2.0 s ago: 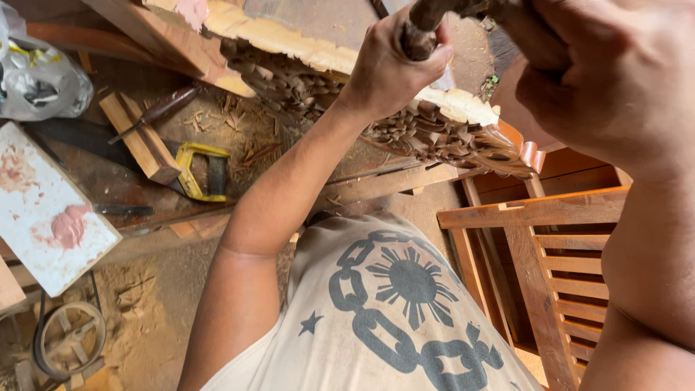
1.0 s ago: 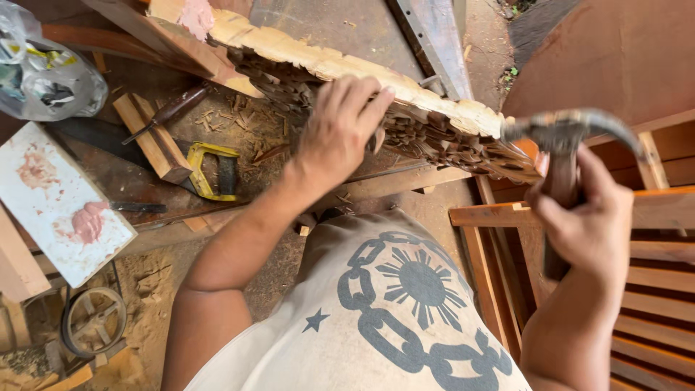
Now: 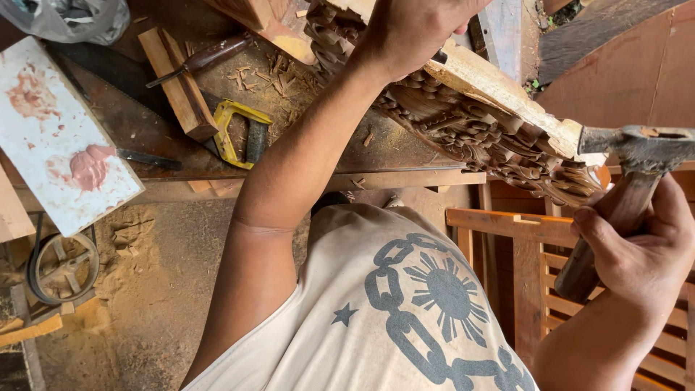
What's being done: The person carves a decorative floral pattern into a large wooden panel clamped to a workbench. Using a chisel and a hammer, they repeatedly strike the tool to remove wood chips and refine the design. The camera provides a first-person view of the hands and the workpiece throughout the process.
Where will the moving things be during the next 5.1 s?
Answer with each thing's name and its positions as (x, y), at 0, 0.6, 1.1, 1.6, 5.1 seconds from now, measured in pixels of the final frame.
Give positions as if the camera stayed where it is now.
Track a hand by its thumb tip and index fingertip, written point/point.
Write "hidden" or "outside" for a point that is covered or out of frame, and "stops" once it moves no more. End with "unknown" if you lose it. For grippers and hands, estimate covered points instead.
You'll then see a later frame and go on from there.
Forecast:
claw hammer with wooden handle: (628, 201) (658, 204) (659, 193) (660, 181) hidden
right hand: (581, 207)/(613, 190) (619, 179)/(644, 151) (607, 103)/(627, 74) (601, 95)/(616, 77) (607, 22)/(604, 58)

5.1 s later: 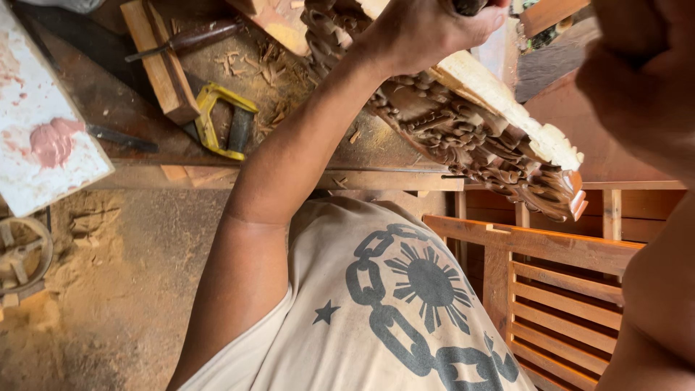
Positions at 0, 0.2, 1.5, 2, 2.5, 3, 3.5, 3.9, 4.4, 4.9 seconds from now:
claw hammer with wooden handle: hidden (666, 159) outside outside (681, 188) (604, 38) (689, 72) (615, 64) (676, 188) (685, 84)
carving chisel with worn wooden handle: hidden (477, 9) (480, 7) (476, 14) (479, 27) (465, 18) (484, 18) (495, 37) (497, 25) (466, 11)
right hand: (609, 59)/(603, 91) (605, 52)/(602, 80) (646, 91)/(643, 102) (644, 86)/(642, 88) (636, 79)/(636, 75) (620, 73)/(622, 62) (630, 111)/(635, 94) (624, 96)/(631, 72) (640, 81)/(650, 49) (637, 114)/(650, 78)

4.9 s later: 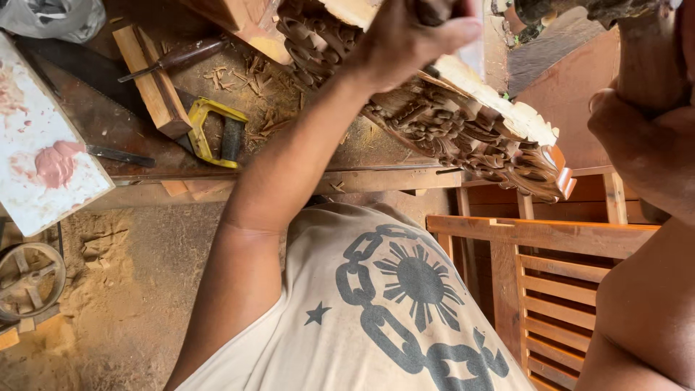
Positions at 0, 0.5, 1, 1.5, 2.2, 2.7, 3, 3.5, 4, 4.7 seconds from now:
claw hammer with wooden handle: (649, 60) (672, 195) (579, 41) (658, 50) (575, 184) (559, 181) (555, 178) (552, 187) (579, 177) (466, 256)
carving chisel with worn wooden handle: (432, 11) (459, 28) (462, 25) (444, 18) (392, 128) (388, 162) (412, 134) (409, 163) (379, 126) (389, 142)
left hand: (470, 31)/(457, 33) (494, 41)/(483, 36) (487, 43)/(478, 32) (474, 48)/(461, 46) (403, 101)/(410, 80) (393, 149)/(398, 145) (403, 101)/(429, 80) (413, 140)/(409, 138) (361, 104)/(391, 71) (416, 130)/(408, 118)
right hand: (607, 95)/(613, 58) (621, 89)/(630, 43) (600, 71)/(605, 18) (610, 91)/(626, 31) (556, 185)/(590, 155) (537, 185)/(577, 156) (532, 185)/(573, 156) (530, 191)/(564, 170) (556, 183)/(595, 158) (456, 249)/(464, 247)

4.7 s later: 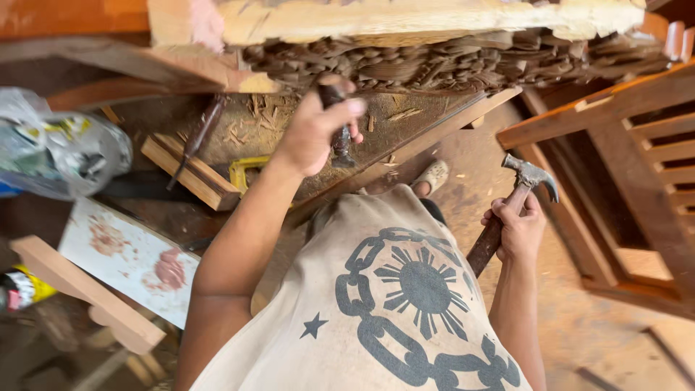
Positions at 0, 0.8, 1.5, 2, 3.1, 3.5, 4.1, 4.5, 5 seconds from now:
claw hammer with wooden handle: (513, 206) (516, 214) (515, 191) (558, 152) (566, 160) (551, 181) (545, 173) (546, 155) (611, 160)
carving chisel with worn wooden handle: (339, 128) (432, 109) (538, 59) (548, 59) (487, 56) (504, 80) (510, 67) (511, 60) (508, 42)
left hand: (359, 106)/(352, 94) (416, 114)/(449, 82) (555, 75)/(605, 51) (574, 66)/(615, 39) (528, 57)/(546, 34) (543, 98)/(562, 67) (559, 71)/(576, 51) (552, 60)/(574, 43) (544, 46)/(565, 26)
right hand: (497, 202)/(507, 197) (524, 190)/(530, 190) (504, 186)/(518, 170) (537, 153)/(579, 140) (540, 156)/(562, 143) (534, 177)/(551, 168) (532, 168)/(568, 145) (534, 150)/(559, 135) (565, 145)/(611, 115)

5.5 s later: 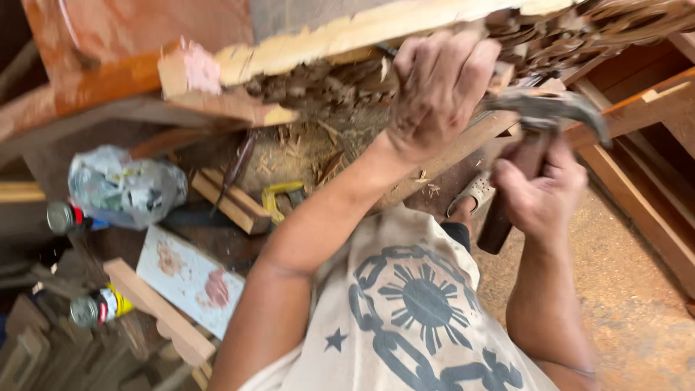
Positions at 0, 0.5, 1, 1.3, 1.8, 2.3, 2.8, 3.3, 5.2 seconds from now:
claw hammer with wooden handle: (528, 157) (595, 176) (528, 149) (521, 156) (531, 192) (546, 206) (505, 173) (543, 177) (580, 200)
carving chisel with worn wooden handle: (451, 67) (439, 72) (448, 66) (443, 71) (427, 139) (460, 73) (444, 81) (455, 83) (344, 72)
left hand: (502, 63)/(495, 34) (489, 72)/(479, 40) (485, 63)/(488, 37) (470, 65)/(468, 41) (450, 135)/(445, 117) (509, 84)/(512, 44) (488, 92)/(490, 57) (497, 94)/(501, 55) (351, 53)/(353, 40)
right hand: (517, 161)/(532, 153) (558, 158)/(575, 149) (520, 148)/(538, 136) (508, 159)/(527, 145) (511, 191)/(528, 176) (526, 200)/(548, 187) (490, 178)/(506, 167) (533, 170)/(568, 154) (534, 218)/(597, 163)

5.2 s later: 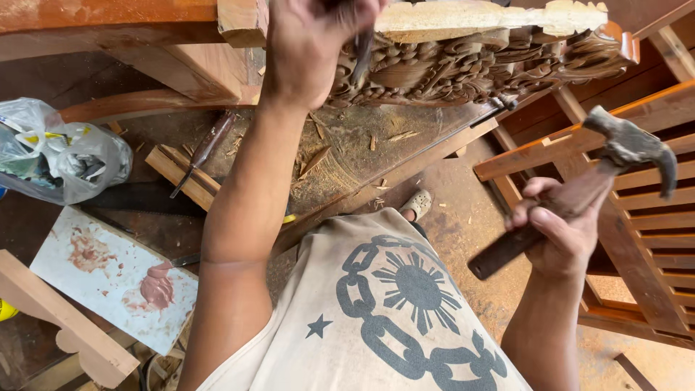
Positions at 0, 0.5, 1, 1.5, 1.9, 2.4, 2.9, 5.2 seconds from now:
claw hammer with wooden handle: (573, 195) (555, 134) outside outside outside outside outside outside
carving chisel with worn wooden handle: (363, 43) outside outside outside outside outside outside hidden
left hand: (376, 22)/(378, 8) outside outside outside outside outside outside unknown
right hand: (533, 211)/(588, 163) (525, 156)/(546, 103) (521, 5)/outside outside outside (574, 36)/outside (520, 15)/outside outside

